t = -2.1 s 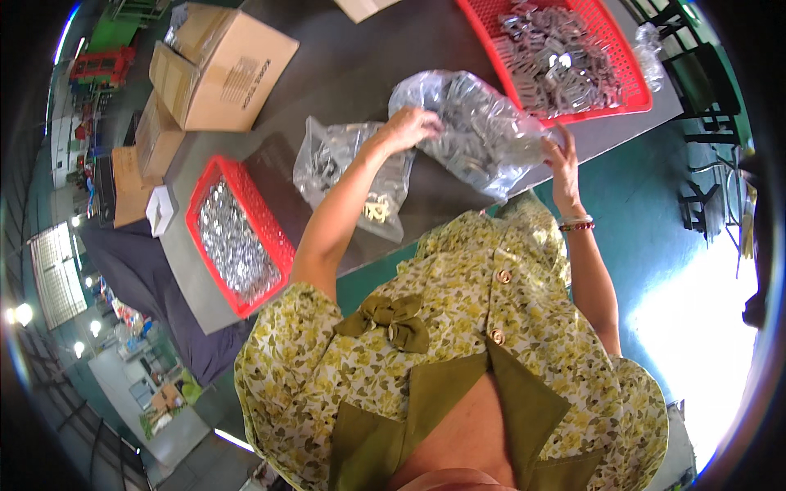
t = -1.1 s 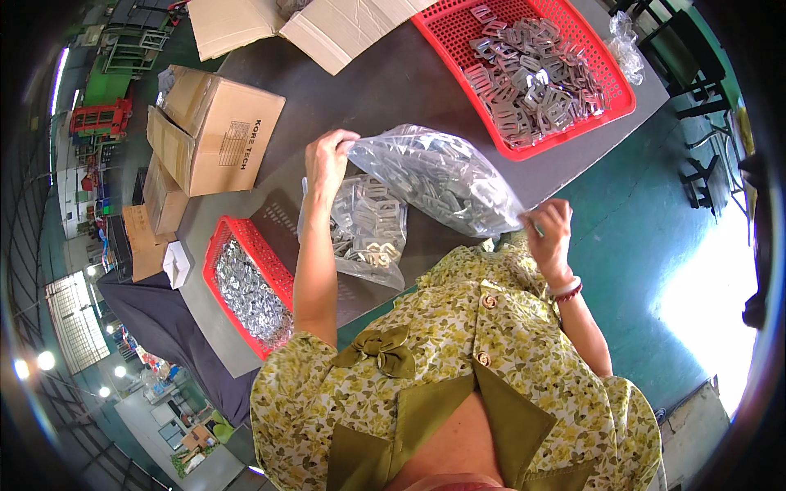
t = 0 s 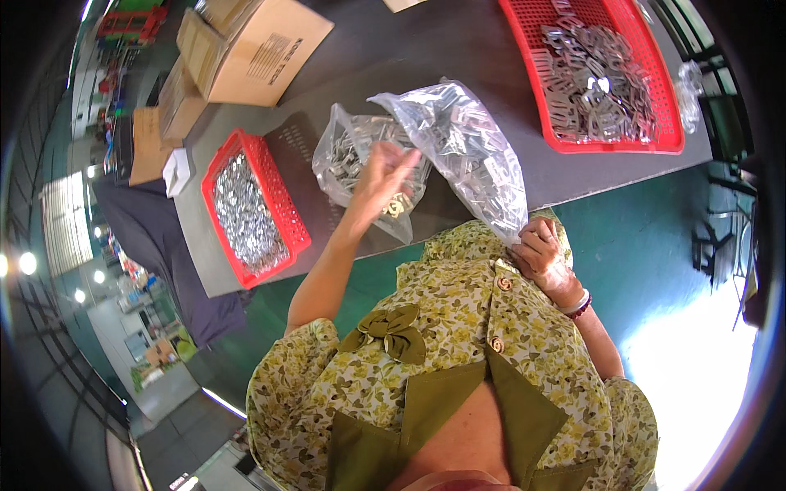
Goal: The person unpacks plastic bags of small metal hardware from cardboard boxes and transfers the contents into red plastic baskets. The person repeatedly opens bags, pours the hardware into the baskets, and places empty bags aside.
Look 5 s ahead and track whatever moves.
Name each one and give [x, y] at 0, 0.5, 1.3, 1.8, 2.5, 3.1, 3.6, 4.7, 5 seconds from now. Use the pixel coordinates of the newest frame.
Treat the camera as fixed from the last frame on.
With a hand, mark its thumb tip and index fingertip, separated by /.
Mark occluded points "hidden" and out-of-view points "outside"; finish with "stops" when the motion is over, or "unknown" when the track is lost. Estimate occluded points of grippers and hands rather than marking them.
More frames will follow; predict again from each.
clear plastic bag of metal buckles: [469, 155] [460, 151] [469, 157] [475, 145] [488, 147] [482, 141] [467, 155] [468, 153] [480, 152]
left hand: [422, 161]/[413, 165] [460, 171]/[460, 180] [416, 114]/[397, 109] [417, 87]/[415, 82] [446, 94]/[438, 102] [436, 97]/[423, 97] [411, 133]/[394, 131] [424, 146]/[427, 146] [430, 125]/[424, 136]
right hand: [520, 257]/[519, 251] [494, 158]/[496, 146] [451, 93]/[459, 88] [464, 76]/[461, 63] [473, 75]/[465, 60] [469, 66]/[458, 55] [451, 117]/[455, 101] [462, 118]/[451, 124] [462, 123]/[450, 117]

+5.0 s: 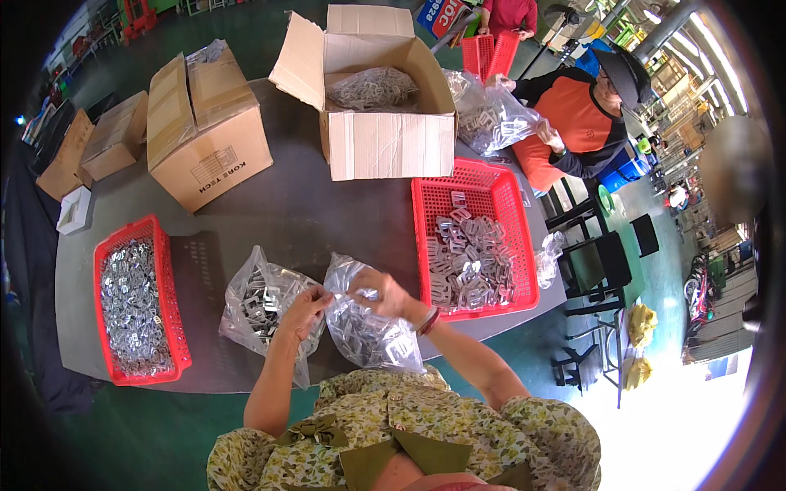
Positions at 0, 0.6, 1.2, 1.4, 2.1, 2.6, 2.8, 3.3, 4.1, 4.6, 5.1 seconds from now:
left hand: [333, 294]/[326, 301] [336, 287]/[327, 286] [363, 311]/[346, 312] [321, 282]/[317, 291] [348, 304]/[340, 310] [337, 282]/[332, 289] [347, 267]/[337, 269] [351, 314]/[351, 316] [360, 288]/[350, 287] [360, 301]/[347, 298] [366, 303]/[346, 297]
right hand: [359, 298]/[352, 292] [339, 277]/[332, 276] [340, 262]/[336, 265] [338, 266]/[336, 269] [336, 274]/[335, 274] [344, 263]/[342, 251] [352, 285]/[356, 270] [379, 266]/[379, 264] [373, 272]/[386, 265] [353, 294]/[370, 291] [366, 291]/[374, 301]

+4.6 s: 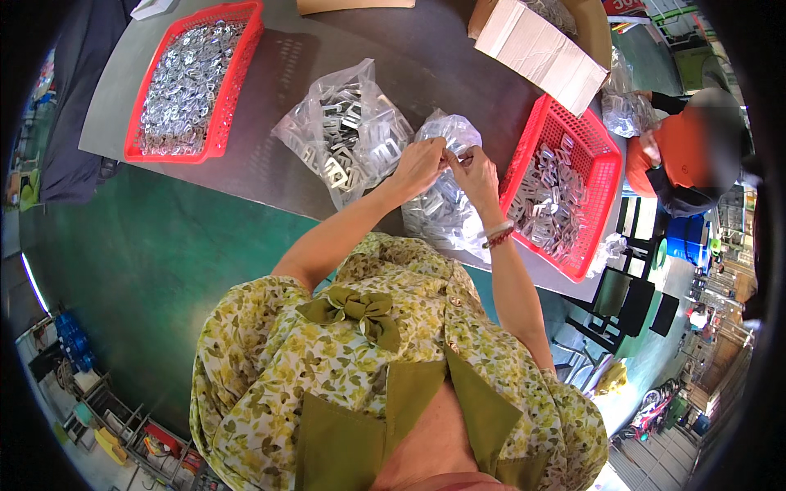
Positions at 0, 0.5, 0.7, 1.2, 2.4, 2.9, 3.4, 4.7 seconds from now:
left hand: [449, 165]/[438, 155] [456, 169]/[438, 154] [459, 177]/[447, 161] [467, 168]/[443, 161] [460, 172]/[442, 172] [457, 180]/[441, 175] [462, 190]/[472, 171] [446, 215]/[446, 206]
right hand: [449, 154]/[463, 162] [461, 159]/[461, 174] [465, 162]/[467, 179] [481, 175]/[495, 190] [519, 168]/[504, 193] [468, 180]/[469, 190] [472, 189]/[472, 203] [489, 222]/[477, 203]

